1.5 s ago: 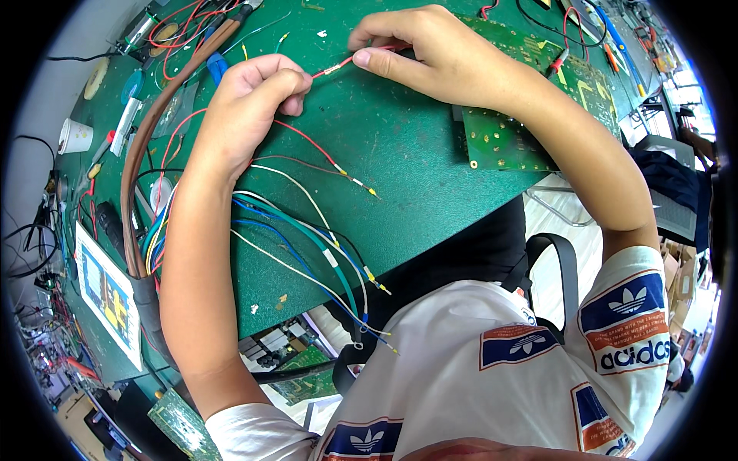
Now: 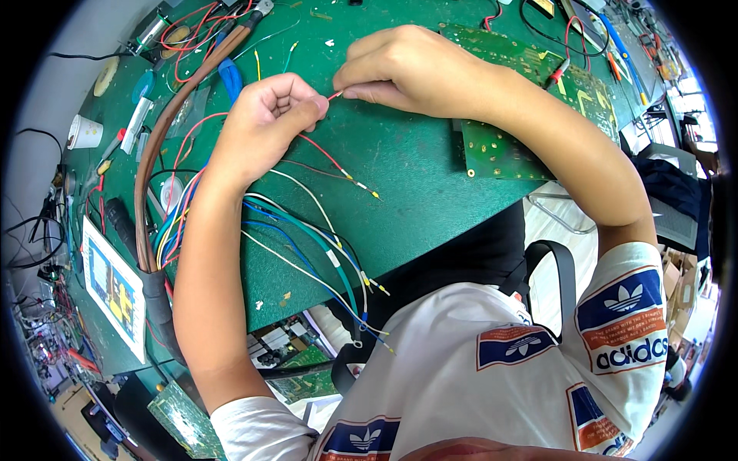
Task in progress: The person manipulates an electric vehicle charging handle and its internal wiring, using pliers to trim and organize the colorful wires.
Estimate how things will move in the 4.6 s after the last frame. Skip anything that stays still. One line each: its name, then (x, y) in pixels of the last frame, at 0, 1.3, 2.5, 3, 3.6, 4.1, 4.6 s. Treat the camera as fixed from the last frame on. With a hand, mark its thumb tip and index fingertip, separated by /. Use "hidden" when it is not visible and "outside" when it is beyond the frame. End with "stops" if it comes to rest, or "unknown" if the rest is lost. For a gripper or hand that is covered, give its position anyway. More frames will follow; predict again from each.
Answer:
short red wire piece with stripped ends: (340, 93) (353, 73) (381, 63) (373, 65) (366, 65) (367, 69) (373, 61)
red harness wire with black sleeve: (330, 98) (325, 91) (324, 91) (324, 81) (319, 74) (301, 72) (305, 81)
left hand: (323, 105)/(323, 110) (313, 101)/(316, 107) (304, 95)/(293, 109) (306, 88)/(306, 101) (307, 78)/(320, 81) (340, 95)/(336, 77) (333, 86)/(329, 77)
right hand: (355, 100)/(345, 87) (358, 86)/(345, 72) (426, 193)/(421, 165) (375, 72)/(369, 53) (370, 73)/(366, 66) (368, 79)/(364, 71) (370, 69)/(369, 63)

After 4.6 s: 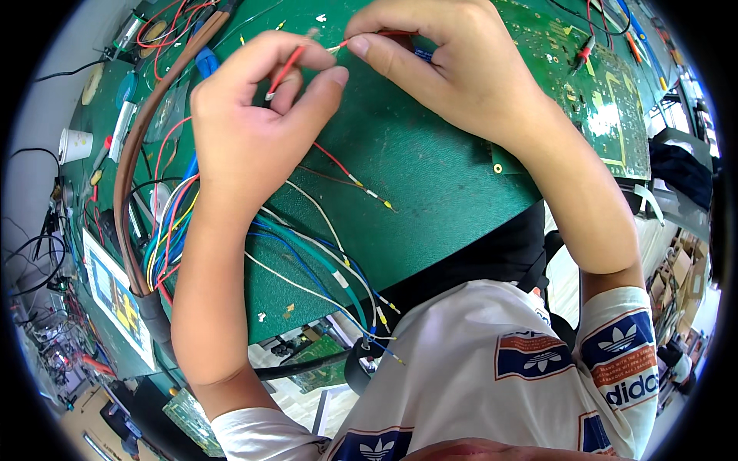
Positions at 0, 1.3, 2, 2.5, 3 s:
short red wire piece with stripped ends: (371, 35) (354, 16) (448, 68) (480, 94) (483, 19)
red harness wire with black sleeve: (287, 67) (367, 122) stops
left hand: (324, 69)/(319, 59) (355, 70)/(356, 37) (319, 90)/(319, 72) (322, 99)/(322, 80) (323, 81)/(325, 67)
right hand: (368, 45)/(366, 37) (370, 22)/(368, 10) (402, 140)/(402, 123) (493, 97)/(499, 89) (499, 32)/(500, 37)

